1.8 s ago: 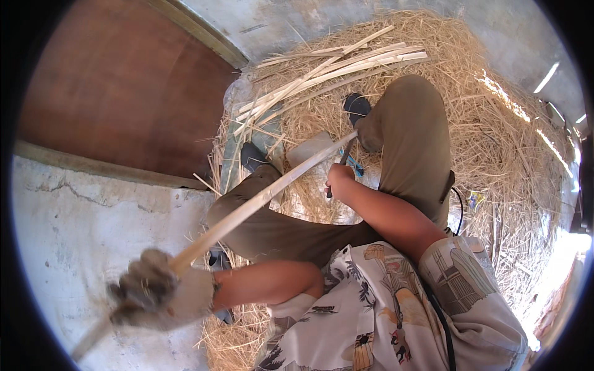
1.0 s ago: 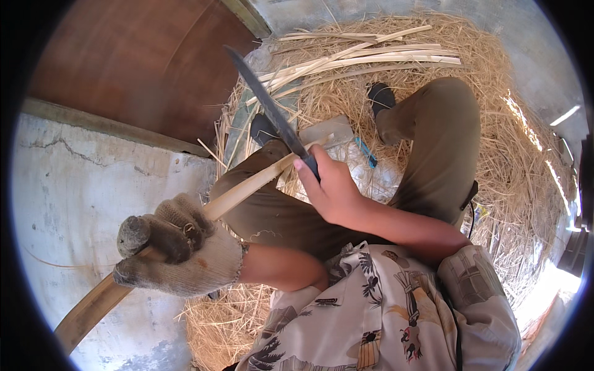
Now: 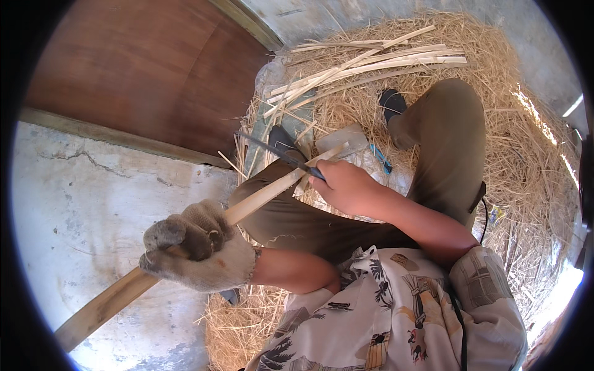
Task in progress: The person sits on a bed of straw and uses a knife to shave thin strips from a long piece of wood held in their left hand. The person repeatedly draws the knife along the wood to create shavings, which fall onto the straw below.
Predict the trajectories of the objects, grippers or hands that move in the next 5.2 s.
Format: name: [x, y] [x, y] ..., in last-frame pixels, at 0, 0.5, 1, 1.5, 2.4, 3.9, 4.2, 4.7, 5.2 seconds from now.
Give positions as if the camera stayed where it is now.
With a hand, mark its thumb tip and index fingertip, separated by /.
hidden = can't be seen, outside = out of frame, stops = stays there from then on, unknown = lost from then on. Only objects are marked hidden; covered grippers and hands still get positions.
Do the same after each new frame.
long flat bamboo strip: [241, 210] [247, 207] [250, 208] [258, 212] [250, 217] [260, 203] [253, 203] stops
large dark-bladed knife: [290, 160] [290, 157] [275, 163] [307, 156] [282, 160] [279, 136] [283, 147] [286, 162] [287, 163]
left hand: [141, 261]/[176, 228] [146, 257]/[179, 228] [147, 260]/[179, 231] [157, 294]/[200, 273] [161, 296]/[202, 285] [161, 264]/[197, 226] [150, 254]/[179, 218] [146, 266]/[190, 227] [145, 269]/[190, 242]
right hand: [313, 178]/[324, 176] [317, 177]/[324, 168] [310, 184]/[320, 177] [319, 174]/[327, 170] [306, 187]/[316, 187] [311, 172]/[316, 166] [311, 174]/[321, 170] [309, 180]/[320, 176] [314, 184]/[324, 179]

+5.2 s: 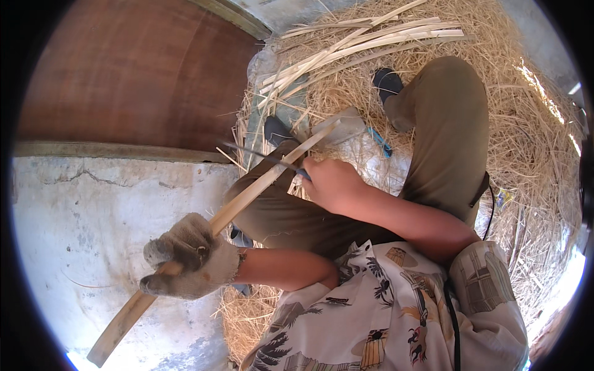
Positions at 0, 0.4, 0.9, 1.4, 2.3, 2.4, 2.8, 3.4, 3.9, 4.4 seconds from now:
long flat bamboo strip: [230, 211] [235, 213] [233, 214] [229, 222] [235, 217] [233, 215] [237, 221] [227, 225] stops
large dark-bladed knife: [274, 160] [268, 166] [252, 180] [275, 160] [282, 155] [281, 154] [295, 156] [273, 173] [265, 180] [299, 163]
left hand: [141, 285]/[177, 257] [153, 296]/[188, 278] [152, 295]/[188, 279] [153, 301]/[186, 283] [154, 299]/[185, 278] [152, 296]/[185, 276] [155, 304]/[190, 283] [151, 294]/[182, 280] [147, 290]/[182, 283] [147, 287]/[183, 281]
right hand: [304, 180]/[314, 173] [305, 189]/[314, 179] [299, 191]/[303, 179] [308, 186]/[314, 176] [310, 177]/[314, 164] [322, 176]/[320, 164] [315, 178]/[321, 168] [313, 193]/[317, 181] [311, 188]/[315, 176] [315, 175]/[321, 169]

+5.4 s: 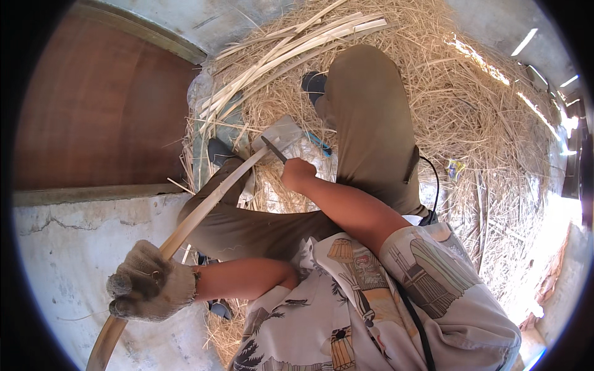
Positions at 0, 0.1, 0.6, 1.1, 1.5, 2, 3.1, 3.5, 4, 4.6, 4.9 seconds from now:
long flat bamboo strip: [190, 223] [192, 221] [188, 225] [184, 230] [184, 231] [183, 231] [182, 234] [182, 231] [178, 234] [178, 245] [179, 243]
large dark-bladed knife: [276, 151] [276, 150] [292, 157] [273, 170] [283, 168] [254, 154] [216, 168] [285, 150] [279, 152] [251, 164] [274, 162]
left hand: [114, 303]/[135, 292] [112, 302]/[137, 289] [117, 311]/[143, 297] [121, 313]/[141, 296] [120, 315]/[148, 298] [119, 314]/[145, 299] [121, 319]/[149, 305] [120, 321]/[145, 298] [113, 307]/[126, 287] [125, 327]/[125, 302] [125, 323]/[126, 300]
right hand: [291, 175]/[291, 172] [288, 177]/[288, 173] [295, 175]/[299, 178] [278, 182]/[281, 187] [279, 184]/[286, 186] [276, 185]/[277, 175] [244, 191]/[248, 179] [283, 172]/[289, 173] [285, 169]/[293, 170] [270, 180]/[277, 176] [286, 177]/[293, 176]

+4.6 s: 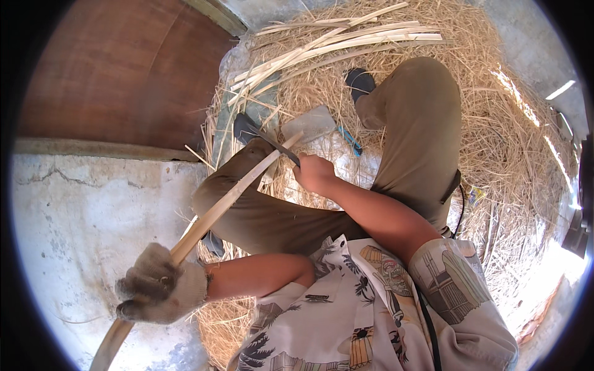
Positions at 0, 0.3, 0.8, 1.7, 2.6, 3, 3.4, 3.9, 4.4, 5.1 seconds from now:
long flat bamboo strip: [200, 227] [200, 224] [193, 225] [197, 212] [192, 225] [190, 229] [185, 232] [183, 231] [184, 232] [189, 232]
large dark-bladed knife: [280, 148] [303, 151] [317, 148] [319, 147] [316, 150] [286, 112] [314, 146] [318, 146] [314, 143] [239, 69]
left hand: [125, 312]/[130, 286] [123, 306]/[130, 282] [120, 294]/[117, 263] [112, 272]/[111, 248] [121, 293]/[115, 267] [128, 300]/[120, 271] [121, 289]/[115, 255] [123, 294]/[114, 259] [121, 293]/[114, 255] [142, 301]/[157, 278]
right hand: [298, 169]/[304, 165] [313, 168]/[319, 168] [324, 165]/[328, 165] [319, 161]/[324, 160] [318, 159]/[325, 161] [287, 127]/[294, 128] [320, 158]/[328, 158] [325, 157]/[329, 156] [327, 160]/[331, 160] [256, 152]/[274, 171]

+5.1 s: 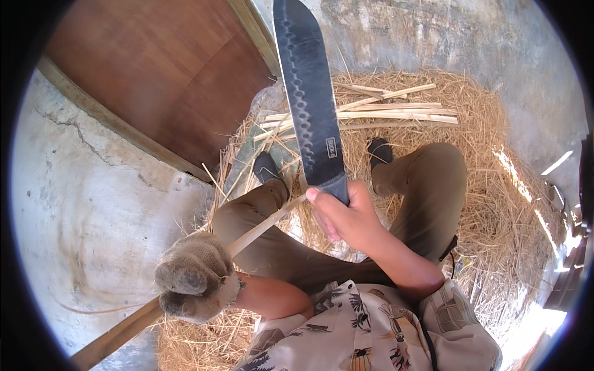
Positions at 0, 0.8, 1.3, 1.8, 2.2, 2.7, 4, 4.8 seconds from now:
long flat bamboo strip: [241, 243] [233, 222] [238, 220] [230, 224] [237, 221] [246, 219] [250, 216] [256, 216]
large dark-bladed knife: [314, 121] [298, 124] [272, 161] [271, 180] [278, 161] [264, 186] [262, 189] [269, 185]
left hand: [164, 296]/[193, 277] [154, 260]/[172, 226] [153, 264]/[179, 216] [148, 260]/[162, 214] [156, 255]/[175, 216] [163, 252]/[189, 225] [172, 242]/[193, 214] [185, 258]/[212, 221]
right hand: [309, 193]/[318, 211] [307, 209]/[319, 229] [287, 214]/[296, 228] [286, 209]/[289, 225] [291, 203]/[294, 217] [287, 210]/[297, 227] [285, 216]/[295, 223] [288, 217]/[297, 227]

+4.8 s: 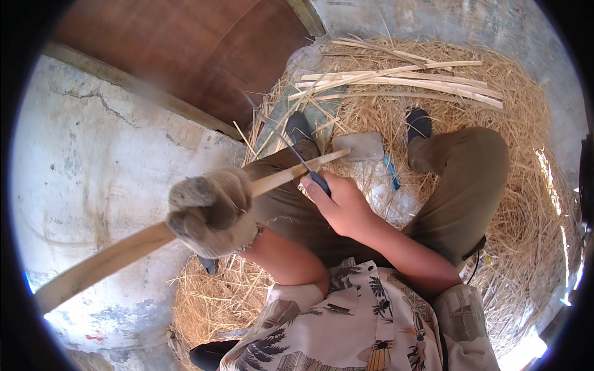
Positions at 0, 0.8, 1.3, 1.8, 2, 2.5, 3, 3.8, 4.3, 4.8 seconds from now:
long flat bamboo strip: [260, 186] [256, 202] [261, 196] [273, 185] [295, 185] [275, 178] [220, 187] [234, 170] [231, 186] [219, 212]
large dark-bladed knife: [292, 148] [286, 168] [311, 163] [298, 139] [305, 161] [295, 148] [296, 143] [300, 139] [333, 121] [300, 165]
left hand: [183, 227]/[210, 190] [172, 257]/[207, 243] [180, 267]/[210, 247] [168, 250]/[212, 222] [188, 260]/[239, 222] [163, 245]/[212, 163] [173, 222]/[211, 158] [210, 169]/[207, 151] [209, 191]/[220, 165] [186, 234]/[225, 215]
right hand: [308, 185]/[318, 196] [316, 191]/[332, 207] [326, 189]/[346, 200] [321, 187]/[333, 199] [326, 186]/[338, 197] [322, 182]/[334, 196] [321, 183]/[335, 196] [322, 181]/[330, 189] [334, 168]/[337, 177] [323, 192]/[339, 200]

